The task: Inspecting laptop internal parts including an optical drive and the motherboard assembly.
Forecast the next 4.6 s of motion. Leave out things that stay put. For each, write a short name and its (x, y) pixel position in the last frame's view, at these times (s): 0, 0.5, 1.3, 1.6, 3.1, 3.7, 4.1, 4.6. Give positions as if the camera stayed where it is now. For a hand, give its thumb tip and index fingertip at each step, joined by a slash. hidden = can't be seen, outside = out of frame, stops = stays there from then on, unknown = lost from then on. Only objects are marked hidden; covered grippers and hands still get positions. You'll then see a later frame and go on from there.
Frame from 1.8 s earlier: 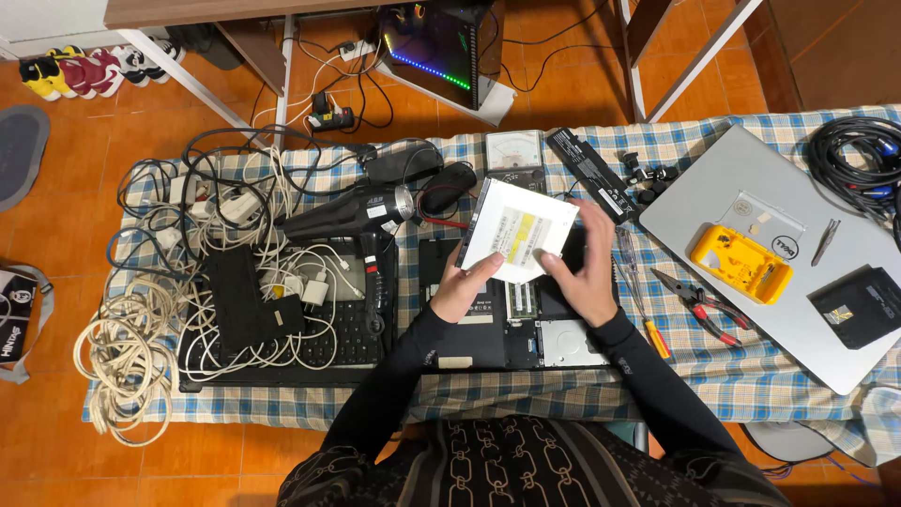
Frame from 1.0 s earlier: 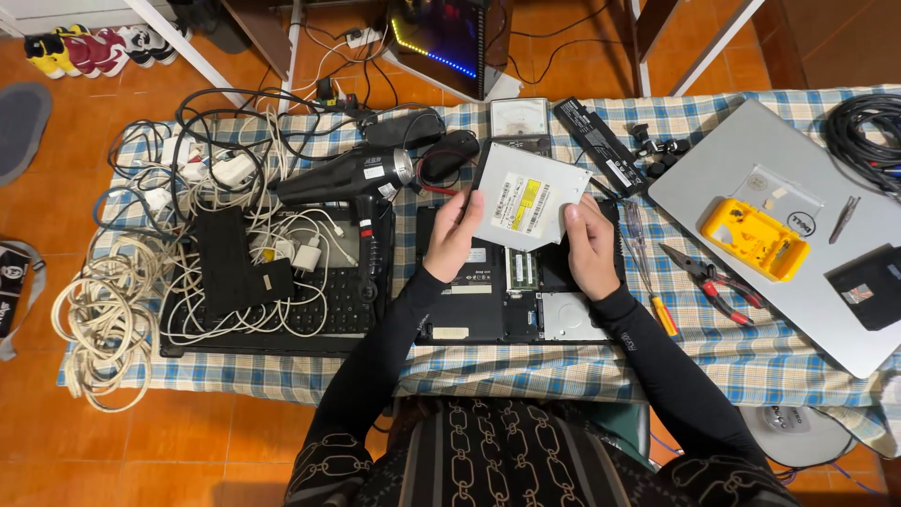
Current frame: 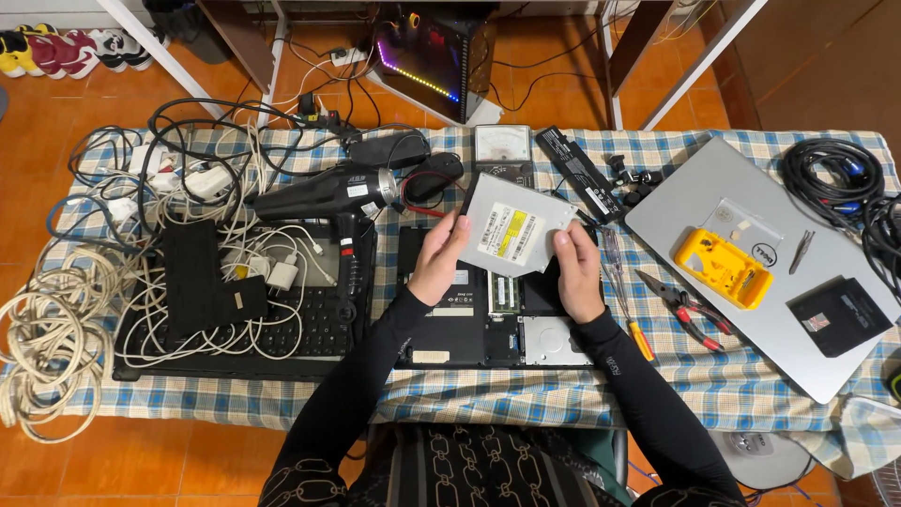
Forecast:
silver optical drive: (512, 228) (506, 217) (512, 221) (503, 215) stops
left hand: (465, 222)/(482, 210) (458, 216)/(476, 205) (473, 225)/(480, 213) (462, 217)/(472, 205) (462, 217)/(468, 202) stops
right hand: (561, 236)/(547, 239) (542, 241)/(535, 247) (556, 236)/(548, 246) (549, 242)/(542, 241) (519, 254)/(530, 234) stops

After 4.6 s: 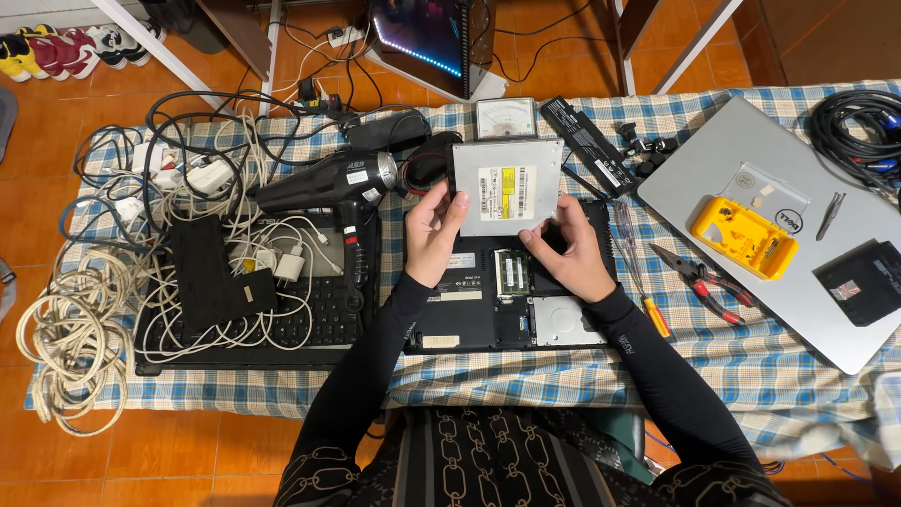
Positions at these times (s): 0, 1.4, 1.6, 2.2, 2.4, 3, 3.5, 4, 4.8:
silver optical drive: (504, 189) (511, 198) (511, 198) (510, 195) (508, 196) (520, 165) (518, 174) (535, 165) (533, 166)
left hand: (464, 199)/(468, 178) (464, 201)/(466, 175) (464, 202)/(465, 174) (461, 201)/(462, 174) (465, 200)/(464, 173) outside outside unknown
right hand: (523, 236)/(536, 206) (551, 216)/(544, 226) (551, 215)/(544, 225) (546, 216)/(538, 218) (541, 211)/(532, 199) (555, 184)/(541, 176) (553, 185)/(539, 185) (576, 179)/(562, 169) (571, 177)/(560, 173)

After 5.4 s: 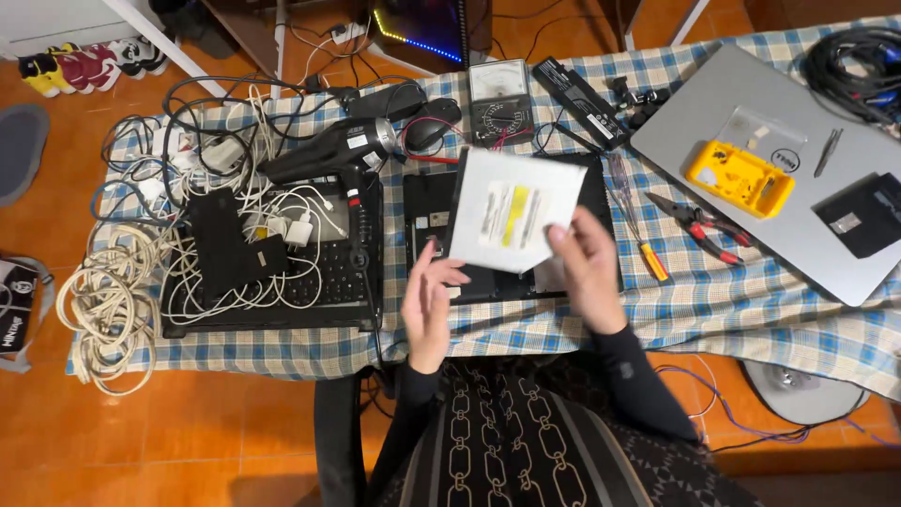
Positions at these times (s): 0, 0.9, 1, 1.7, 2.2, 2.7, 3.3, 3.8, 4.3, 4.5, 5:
silver optical drive: (514, 210) (457, 247) (457, 247) (459, 245) (458, 249) (463, 251) (467, 254) (394, 255) (384, 236) (396, 233) (412, 245)
black laptop with open underside: (507, 230) (507, 230) (507, 230) (507, 230) (507, 230) (507, 230) (507, 230) (507, 230) (502, 229) (507, 227) (534, 235)
left hand: (444, 278)/(444, 259) (438, 286)/(429, 266) (439, 287)/(428, 265) (435, 288)/(424, 261) (436, 292)/(425, 264) (442, 295)/(431, 267) (440, 299)/(432, 270) (393, 299)/(367, 280) (372, 278)/(372, 261) (383, 275)/(384, 255) (417, 289)/(398, 260)
right hand: (553, 229)/(543, 215) (495, 284)/(501, 251) (495, 286)/(502, 253) (496, 286)/(502, 257) (496, 289)/(502, 259) (504, 282)/(501, 269) (507, 286)/(506, 273) (526, 294)/(525, 271) (525, 310)/(523, 275) (532, 310)/(530, 274) (557, 318)/(559, 283)

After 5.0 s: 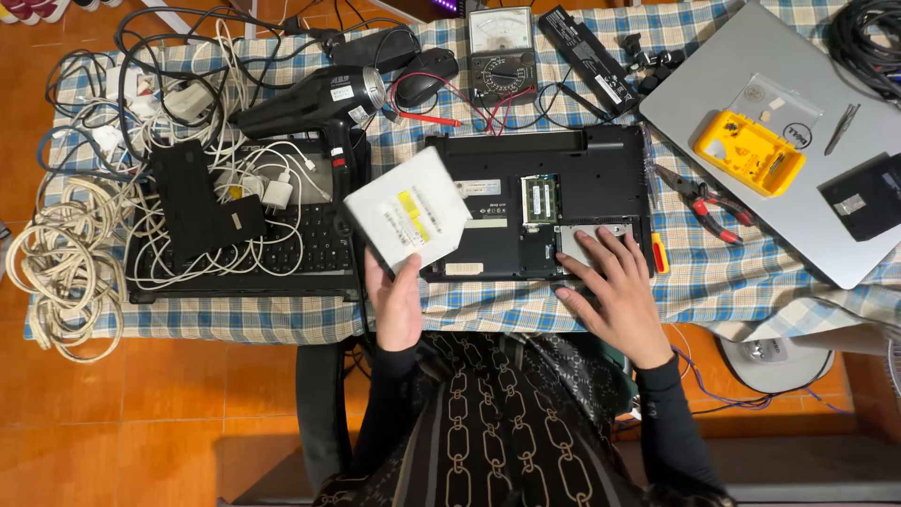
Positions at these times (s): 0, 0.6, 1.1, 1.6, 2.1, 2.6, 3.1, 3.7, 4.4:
silver optical drive: (407, 213) (482, 254) (485, 255) (451, 261) (383, 249) (386, 248) (387, 240) (429, 306) (442, 254)
left hand: (412, 260)/(392, 228) (456, 278)/(452, 240) (450, 276)/(452, 244) (418, 274)/(414, 245) (347, 255)/(331, 230) (351, 252)/(341, 225) (354, 242)/(340, 213) (409, 309)/(387, 291) (429, 284)/(415, 242)
right hand: (558, 293)/(562, 257) (540, 276)/(535, 251) (533, 281)/(524, 271) (517, 294)/(516, 264) (639, 254)/(636, 235) (647, 260)/(641, 242) (653, 254)/(649, 233) (543, 278)/(506, 260) (529, 270)/(542, 217)

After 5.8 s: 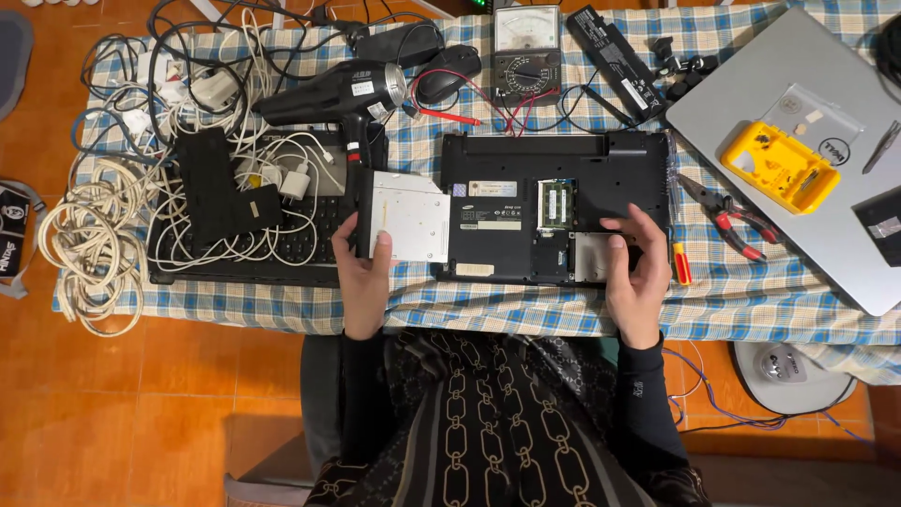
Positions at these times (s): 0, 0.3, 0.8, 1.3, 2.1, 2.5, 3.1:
left hand: (384, 237)/(361, 216) (380, 236)/(365, 214) (381, 240)/(360, 211) (416, 266)/(359, 228) (491, 274)/(433, 221) (479, 264)/(435, 217) (452, 253)/(431, 224)
right hand: (617, 238)/(631, 207) (616, 239)/(630, 208) (611, 244)/(625, 214) (607, 245)/(621, 214) (666, 227)/(669, 204) (664, 220)/(670, 199) (662, 227)/(665, 205)

